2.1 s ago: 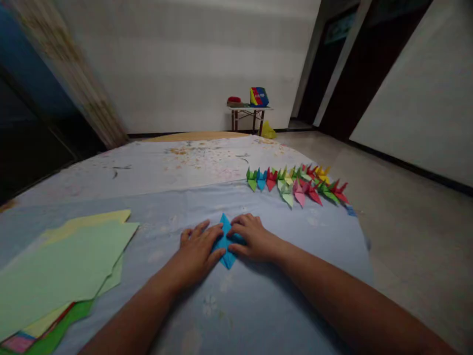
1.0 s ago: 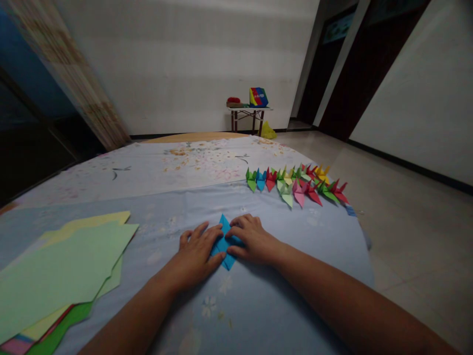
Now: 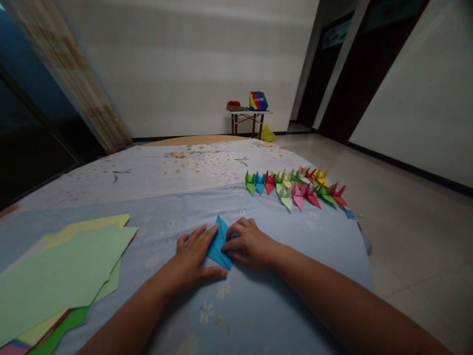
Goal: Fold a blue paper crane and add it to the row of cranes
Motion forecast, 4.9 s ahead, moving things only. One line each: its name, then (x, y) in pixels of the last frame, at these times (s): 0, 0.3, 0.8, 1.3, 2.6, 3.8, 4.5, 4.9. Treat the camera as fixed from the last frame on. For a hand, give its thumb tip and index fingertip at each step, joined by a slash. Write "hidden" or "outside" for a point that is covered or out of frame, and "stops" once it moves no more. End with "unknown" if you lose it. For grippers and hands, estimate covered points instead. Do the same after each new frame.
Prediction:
blue folded origami paper: (220, 244) (223, 242) (221, 241) (223, 244) (227, 247) (222, 239) (214, 229) (218, 231)
left hand: (222, 270)/(219, 227) (225, 283)/(224, 239) (230, 257)/(223, 234) (230, 254)/(224, 227) (232, 251)/(226, 227) (218, 241)/(215, 248) (217, 227)/(219, 222) (219, 228)/(224, 223)
right hand: (229, 257)/(221, 253) (228, 257)/(221, 251) (228, 258)/(221, 253) (227, 242)/(221, 225) (222, 227)/(218, 219) (226, 240)/(231, 230) (227, 240)/(219, 211) (228, 227)/(222, 217)

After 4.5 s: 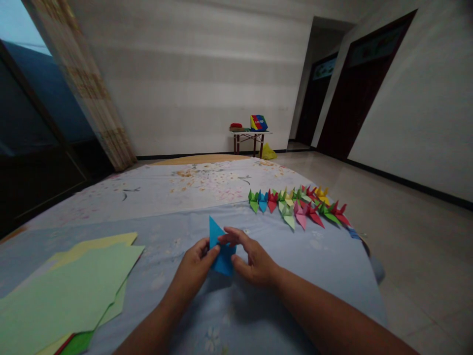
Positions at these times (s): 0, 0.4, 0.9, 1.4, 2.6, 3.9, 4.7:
blue folded origami paper: (221, 248) (224, 250) (223, 253) (226, 266) stops
left hand: (224, 245)/(225, 241) (226, 247)/(229, 242) (224, 246)/(228, 241) (224, 260)/(223, 250) (227, 286)/(232, 265) (227, 278)/(231, 264) (231, 294)/(231, 264)
right hand: (234, 259)/(226, 229) (234, 246)/(228, 235) (233, 254)/(227, 239) (244, 279)/(229, 267) (235, 270)/(235, 265) stops

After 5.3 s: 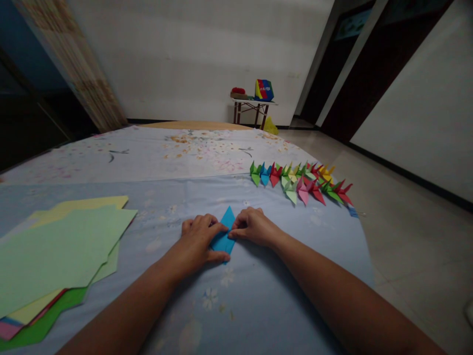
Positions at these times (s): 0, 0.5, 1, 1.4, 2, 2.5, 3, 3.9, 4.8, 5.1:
left hand: (226, 260)/(228, 232) (229, 251)/(229, 233) (227, 251)/(229, 233) (226, 248)/(227, 238) (215, 271)/(225, 267) (216, 275)/(227, 262) (221, 279)/(232, 269) (219, 279)/(231, 271) (224, 282)/(234, 269) (225, 279)/(234, 267)

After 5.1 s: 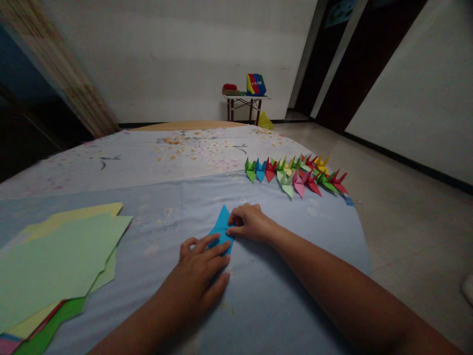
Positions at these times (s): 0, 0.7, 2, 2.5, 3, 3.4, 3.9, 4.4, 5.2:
left hand: (224, 277)/(233, 264) (225, 273)/(236, 254) (221, 271)/(236, 253) (216, 271)/(236, 252) (218, 260)/(230, 244) (221, 246)/(229, 233) stops
right hand: (227, 233)/(230, 226) (230, 229)/(231, 226) (232, 227)/(236, 225) (233, 230)/(235, 225) (233, 229)/(234, 224) (227, 224)/(228, 219) (232, 248)/(230, 229) stops

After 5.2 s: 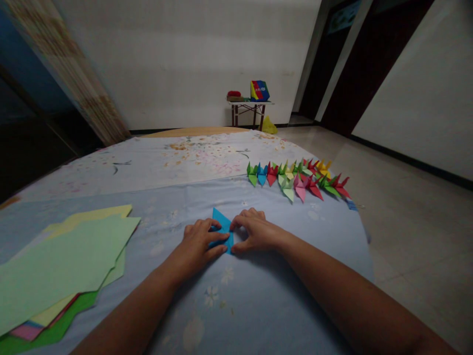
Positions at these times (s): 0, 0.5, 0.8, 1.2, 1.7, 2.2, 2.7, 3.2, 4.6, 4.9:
blue folded origami paper: (224, 231) (224, 231) (224, 231) (224, 231) (225, 238) (219, 239) (215, 235) (219, 237) stops
left hand: (225, 249)/(230, 238) (225, 249)/(230, 238) (226, 249)/(230, 238) (225, 248)/(230, 237) (221, 247)/(225, 236) (213, 261)/(220, 235) (212, 253)/(219, 247) (208, 242)/(215, 244) (213, 243)/(210, 244) (213, 241)/(208, 244)
right hand: (234, 253)/(232, 232) (233, 257)/(231, 231) (232, 251)/(232, 232) (235, 225)/(236, 223) (227, 229)/(221, 225) (227, 260)/(221, 244) (226, 250)/(225, 247) (236, 247)/(221, 243) (226, 254)/(223, 246) (226, 254)/(222, 245)

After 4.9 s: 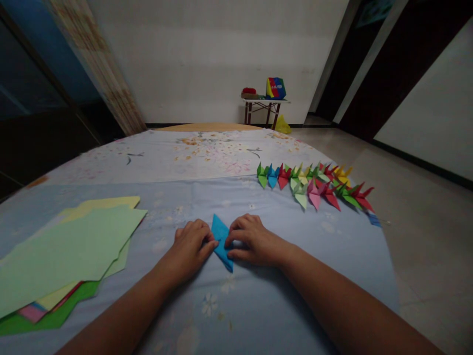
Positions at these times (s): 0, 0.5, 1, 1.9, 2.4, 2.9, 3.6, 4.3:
left hand: (216, 243)/(212, 245) (217, 244)/(213, 243) (215, 253)/(219, 253) (216, 272)/(222, 252) (208, 284)/(224, 259) (210, 283)/(225, 259) (210, 279)/(229, 258) (212, 277)/(231, 255)

